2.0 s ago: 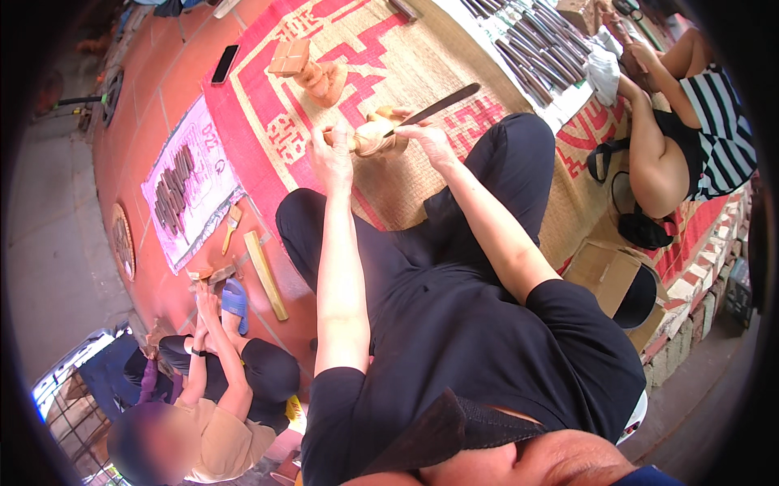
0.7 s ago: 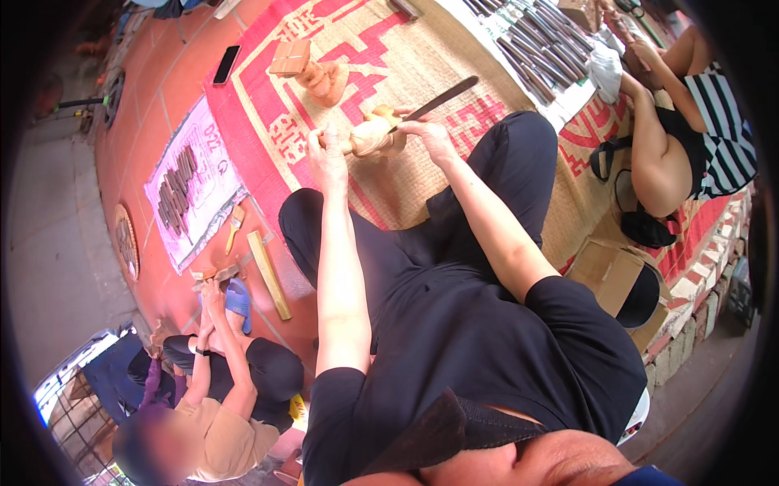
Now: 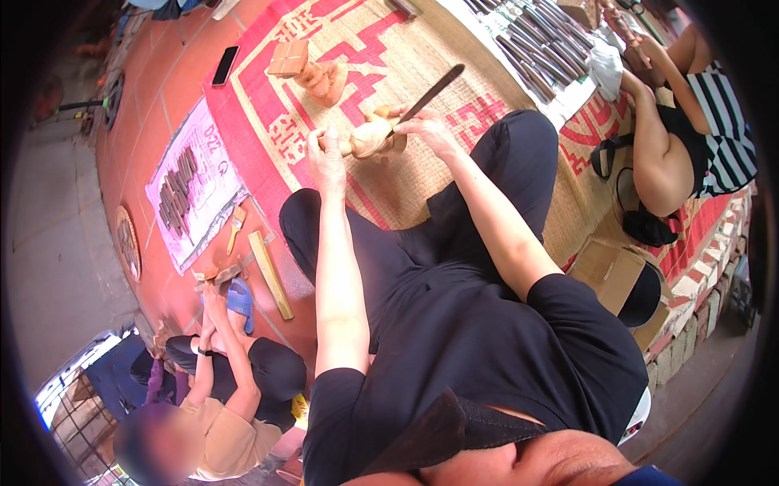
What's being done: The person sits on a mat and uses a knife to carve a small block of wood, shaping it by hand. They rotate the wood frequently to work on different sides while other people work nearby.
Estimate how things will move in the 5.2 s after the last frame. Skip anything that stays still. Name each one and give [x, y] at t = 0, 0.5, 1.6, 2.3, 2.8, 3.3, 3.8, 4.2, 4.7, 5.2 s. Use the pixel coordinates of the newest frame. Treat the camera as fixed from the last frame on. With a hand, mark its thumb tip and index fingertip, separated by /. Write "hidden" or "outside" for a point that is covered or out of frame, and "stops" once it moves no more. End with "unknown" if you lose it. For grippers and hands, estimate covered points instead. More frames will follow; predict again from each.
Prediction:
long dark carving knife: [430, 95] [440, 93] [435, 105] [432, 110] [431, 110] [433, 106] [443, 106] [431, 119] [443, 113] [440, 115]
left hand: [332, 128]/[327, 134] [341, 128]/[333, 132] [359, 130]/[317, 110] [336, 127]/[319, 121] [328, 129]/[325, 125] [334, 128]/[327, 124] [336, 129]/[329, 126] [342, 123]/[330, 121] [342, 123]/[331, 119] [335, 128]/[328, 125]

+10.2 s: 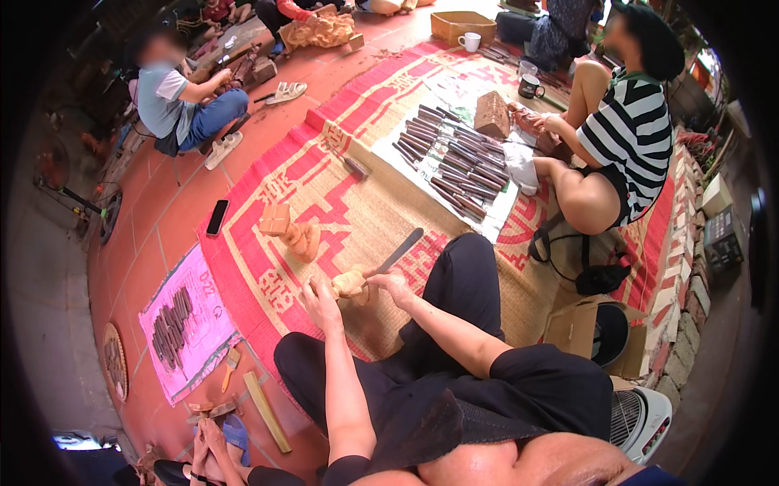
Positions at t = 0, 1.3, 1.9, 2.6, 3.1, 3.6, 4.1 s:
long dark carving knife: [397, 253] [392, 254] [399, 247] [392, 252] [392, 254] [381, 275] [374, 304]
left hand: [319, 282]/[312, 279] [325, 279]/[308, 273] [341, 281]/[315, 264] [332, 301]/[311, 299] [350, 312]/[324, 307] [348, 306]/[324, 302] [344, 305]/[321, 302]
right hand: [370, 280]/[365, 275] [368, 282]/[367, 278] [371, 270]/[368, 265] [367, 275]/[363, 271] [370, 278]/[365, 274] [370, 309]/[360, 297] [368, 314]/[358, 302]

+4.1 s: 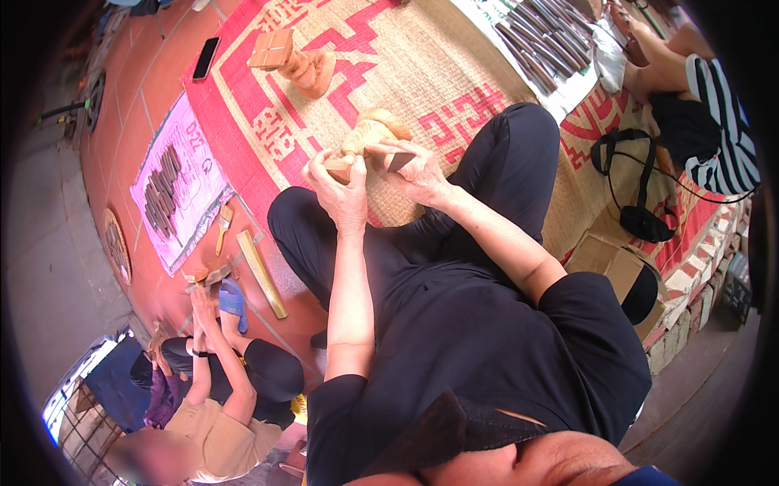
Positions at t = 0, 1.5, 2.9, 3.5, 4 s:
long dark carving knife: [398, 160] [436, 97] [416, 92] [412, 94] [408, 93]
left hand: [359, 159]/[328, 154] [348, 159]/[320, 157] [336, 150]/[313, 150] stops
right hand: [389, 172]/[377, 156] [393, 129]/[390, 112] [375, 120]/[372, 106] stops

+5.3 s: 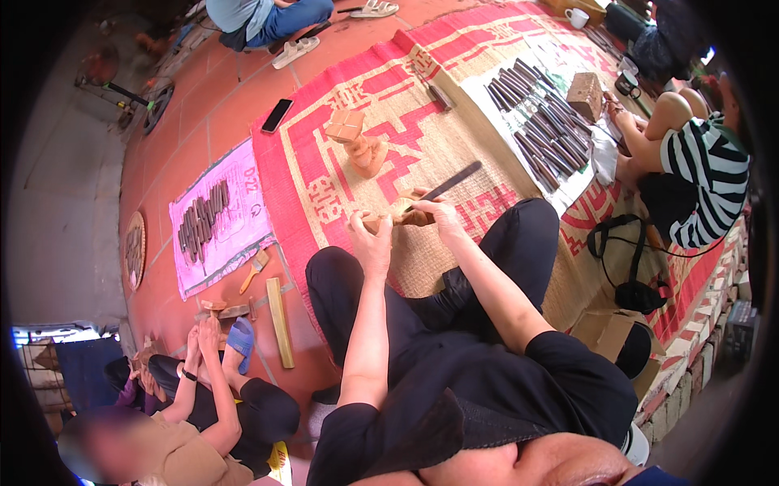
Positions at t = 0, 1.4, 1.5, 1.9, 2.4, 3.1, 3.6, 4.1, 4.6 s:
left hand: [388, 218]/[366, 214] [396, 226]/[374, 216] stops
right hand: [419, 202]/[417, 190] [424, 208]/[421, 198] [421, 210]/[417, 199] [420, 209]/[417, 199] [417, 210]/[417, 206] [424, 207]/[424, 205] [421, 210]/[422, 207] [421, 210]/[422, 206] [424, 207]/[424, 201]

